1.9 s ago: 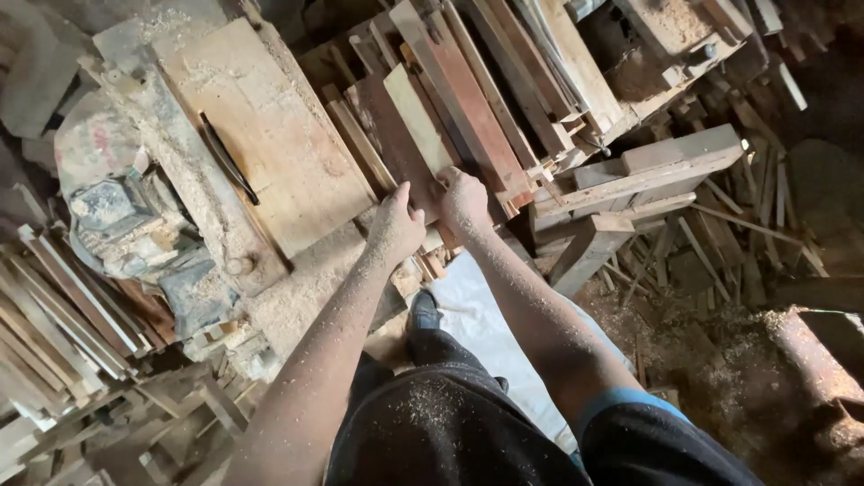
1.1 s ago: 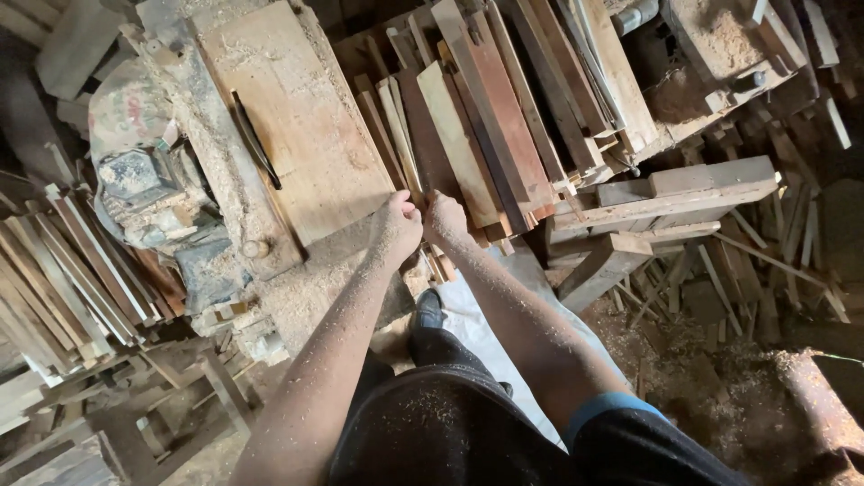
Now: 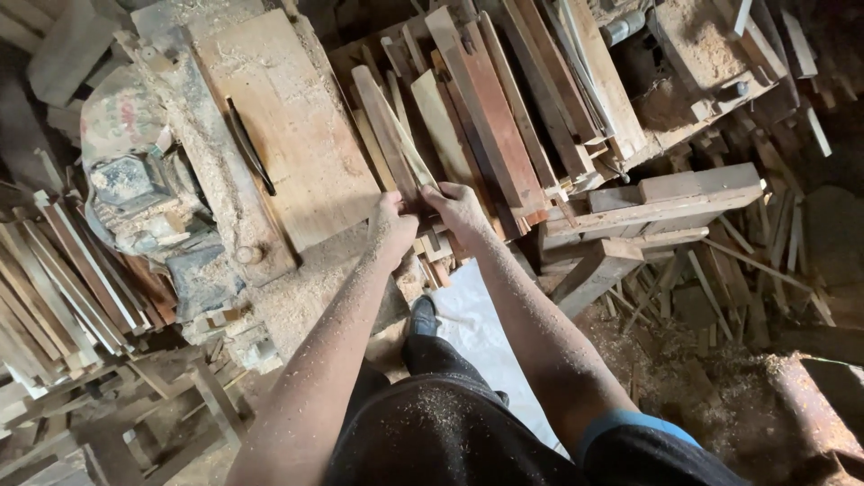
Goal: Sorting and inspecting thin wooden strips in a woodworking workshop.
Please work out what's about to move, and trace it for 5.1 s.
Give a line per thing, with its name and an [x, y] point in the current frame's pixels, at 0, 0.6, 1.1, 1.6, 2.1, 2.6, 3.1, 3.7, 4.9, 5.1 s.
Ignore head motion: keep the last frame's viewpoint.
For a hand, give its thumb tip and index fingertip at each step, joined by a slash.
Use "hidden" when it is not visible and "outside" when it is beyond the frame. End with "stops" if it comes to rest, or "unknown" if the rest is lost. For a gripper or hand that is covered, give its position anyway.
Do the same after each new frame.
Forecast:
reddish notched wooden board: [499, 121] [499, 121] [492, 110] [434, 148] [352, 230] [327, 254] [328, 247] [314, 211] [281, 173] [275, 167]
bunch of thin pale wooden strips: [393, 138] [396, 146] [396, 175] stops
left hand: [415, 215]/[411, 199] [435, 216]/[417, 204] [494, 186]/[488, 177] [440, 186]/[417, 181] [363, 268]/[359, 271] [347, 312]/[324, 309] [357, 348]/[314, 298] [349, 310]/[321, 267] [313, 253]/[287, 217] [307, 236]/[284, 209]
right hand: [421, 189]/[432, 189] [438, 208]/[440, 217] [523, 176]/[533, 160] [445, 206]/[443, 198] [345, 221]/[352, 207] [329, 249]/[333, 238] [334, 232]/[338, 224] [320, 222]/[326, 215] [301, 208]/[305, 206] [290, 204]/[294, 201]

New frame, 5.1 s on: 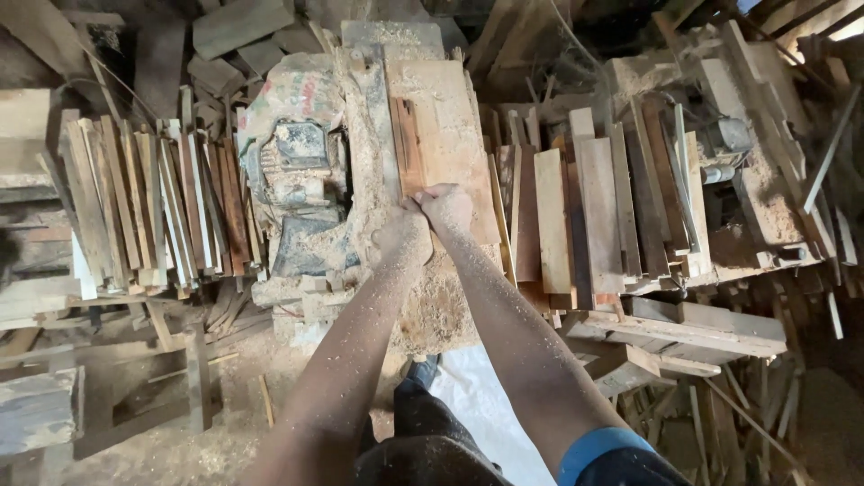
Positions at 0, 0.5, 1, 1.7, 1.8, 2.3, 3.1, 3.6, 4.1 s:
reddish notched wooden board: [409, 165] [422, 257] [438, 215] [420, 247] [419, 250] [416, 227] [405, 175] [427, 269] [454, 211]
left hand: [420, 229]/[408, 200] [439, 324]/[425, 323] [432, 299]/[433, 279] [422, 339]/[410, 288] [428, 343]/[418, 290] [427, 329]/[416, 273] [409, 263]/[405, 219] [433, 341]/[428, 322] [469, 267]/[462, 251]
right hand: [411, 199]/[412, 198] [442, 288]/[433, 280] [439, 214]/[431, 202] [417, 239]/[419, 237] [416, 240]/[421, 236] [412, 223]/[417, 217] [411, 209]/[414, 207] [440, 295]/[442, 290] [465, 225]/[469, 223]

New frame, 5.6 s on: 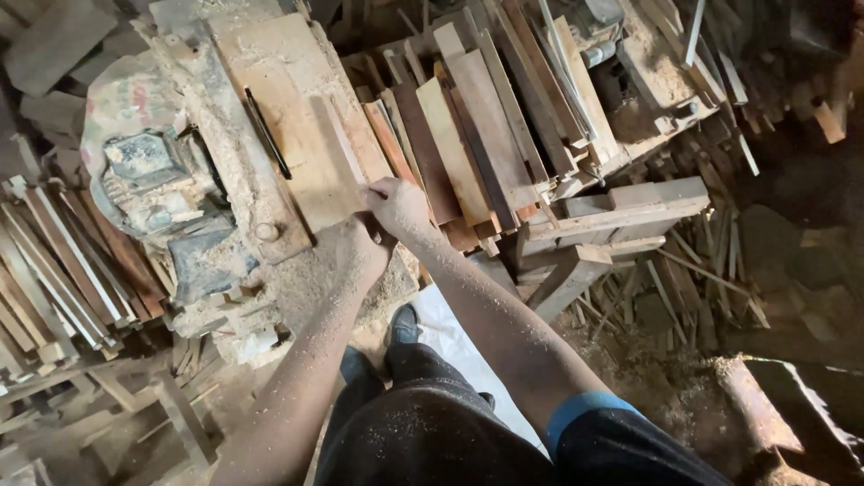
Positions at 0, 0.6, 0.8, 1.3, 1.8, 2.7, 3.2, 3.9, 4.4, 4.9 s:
wide brown wooden board: [489, 121] [489, 121] [492, 107] [510, 101] [412, 153] [355, 253] [335, 245] [323, 220] [309, 191] [296, 164]
left hand: [387, 229]/[377, 230] [467, 205]/[465, 180] [481, 200]/[483, 178] [494, 150]/[492, 153] [445, 195]/[433, 211] [355, 297]/[344, 290] [370, 306]/[339, 287] [358, 317]/[331, 265] [350, 287]/[325, 243] [328, 255]/[311, 214]
right hand: [362, 197]/[364, 192] [485, 173]/[504, 141] [503, 172]/[518, 138] [528, 153]/[527, 147] [448, 162]/[445, 161] [355, 238]/[358, 238] [328, 235]/[328, 226] [326, 224]/[332, 213] [326, 240]/[327, 233] [315, 209]/[319, 202]

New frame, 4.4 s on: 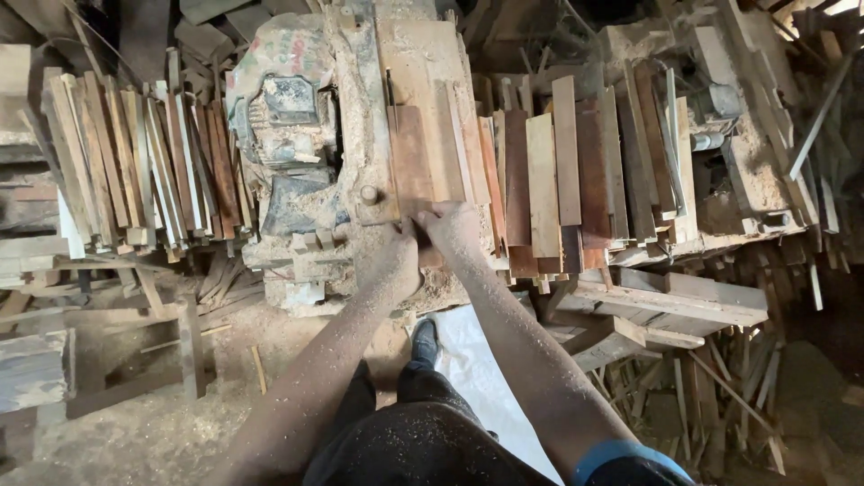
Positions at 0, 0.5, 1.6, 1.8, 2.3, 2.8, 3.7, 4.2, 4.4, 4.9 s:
wide brown wooden board: [412, 173] [408, 146] [438, 227] [446, 145] [420, 231] [418, 219] [409, 152] [414, 158] [419, 207] [470, 179]
left hand: [413, 272]/[407, 224] [404, 236]/[402, 195] [416, 231]/[426, 265] [421, 229]/[408, 196] [424, 299]/[408, 281] [417, 319]/[408, 259] [402, 242]/[402, 200] [417, 254]/[410, 216] [427, 288]/[414, 266] [445, 239]/[442, 237]
right hand: [413, 220]/[414, 215] [413, 190]/[416, 186] [450, 224]/[433, 210] [448, 159]/[459, 182] [421, 217]/[425, 216] [413, 201]/[415, 200] [405, 190]/[413, 188] [415, 206]/[422, 202] [420, 251]/[432, 245] [466, 210]/[473, 203]

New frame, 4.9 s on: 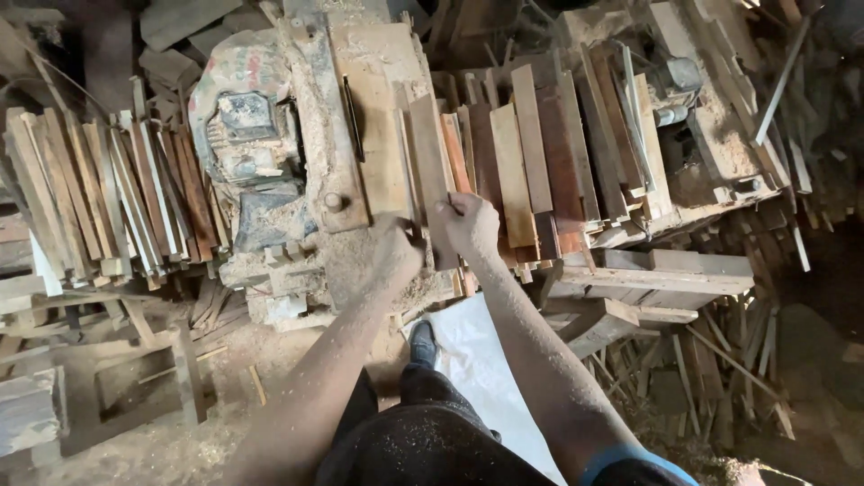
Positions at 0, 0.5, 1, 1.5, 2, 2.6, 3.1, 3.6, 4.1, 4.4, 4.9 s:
wide brown wooden board: [432, 175] [400, 224] [380, 226] [376, 214] [370, 185] [363, 149] [366, 158] [397, 230] [387, 237] [382, 232] [379, 219]
left hand: [415, 238]/[413, 236] [403, 262]/[402, 259] [398, 300]/[374, 273] [383, 318]/[375, 263] [380, 284]/[371, 235] [374, 241]/[369, 202] [389, 250]/[363, 215] [372, 252]/[383, 286] [391, 298]/[390, 284] [400, 320]/[382, 275] [392, 310]/[381, 256]
right hand: [430, 206]/[437, 199] [414, 247]/[415, 247] [373, 220]/[379, 212] [370, 204]/[375, 197] [378, 207]/[379, 199] [364, 188]/[371, 181] [381, 197]/[381, 194] [409, 236]/[400, 222] [380, 223]/[388, 218] [379, 220]/[384, 215] [368, 208]/[376, 199]

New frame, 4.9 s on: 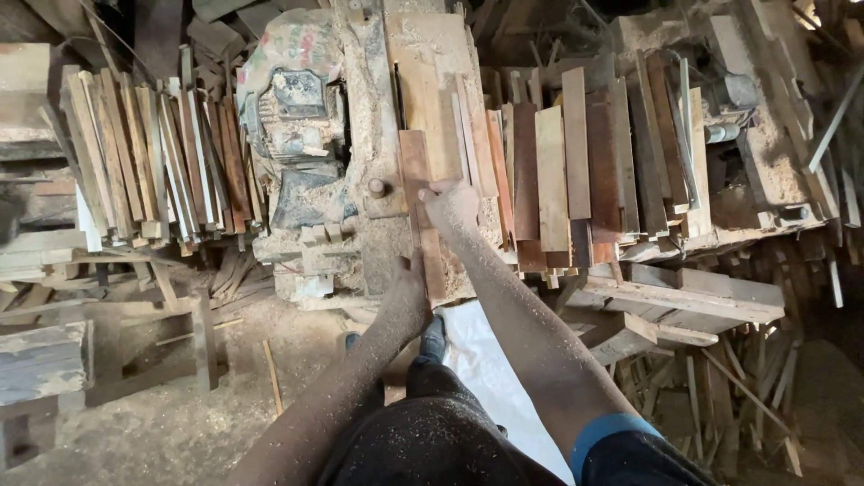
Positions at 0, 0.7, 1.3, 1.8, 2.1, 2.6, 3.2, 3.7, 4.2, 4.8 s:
wide brown wooden board: [421, 211] [414, 154] [418, 158] [462, 190] [474, 169] [426, 222] [421, 212] [434, 210] [435, 203] [427, 222]
thin pinkish wooden strip: hidden hidden hidden [444, 190] [458, 165] [454, 156] stops
left hand: [426, 303]/[421, 248] [416, 247]/[412, 200] [430, 256]/[414, 211] [462, 261]/[446, 249] [461, 216]/[456, 217] [430, 268]/[426, 260] [438, 304]/[416, 273] [444, 287]/[423, 273] [442, 290]/[421, 272] [430, 291]/[439, 279]
right hand: [410, 199]/[418, 191] [413, 196]/[421, 188] [417, 204]/[425, 197] [452, 224]/[461, 217] [471, 201]/[478, 194] [431, 236]/[431, 241] [396, 211]/[408, 207] [437, 199]/[433, 194] [430, 190]/[430, 186] [412, 211]/[422, 204]

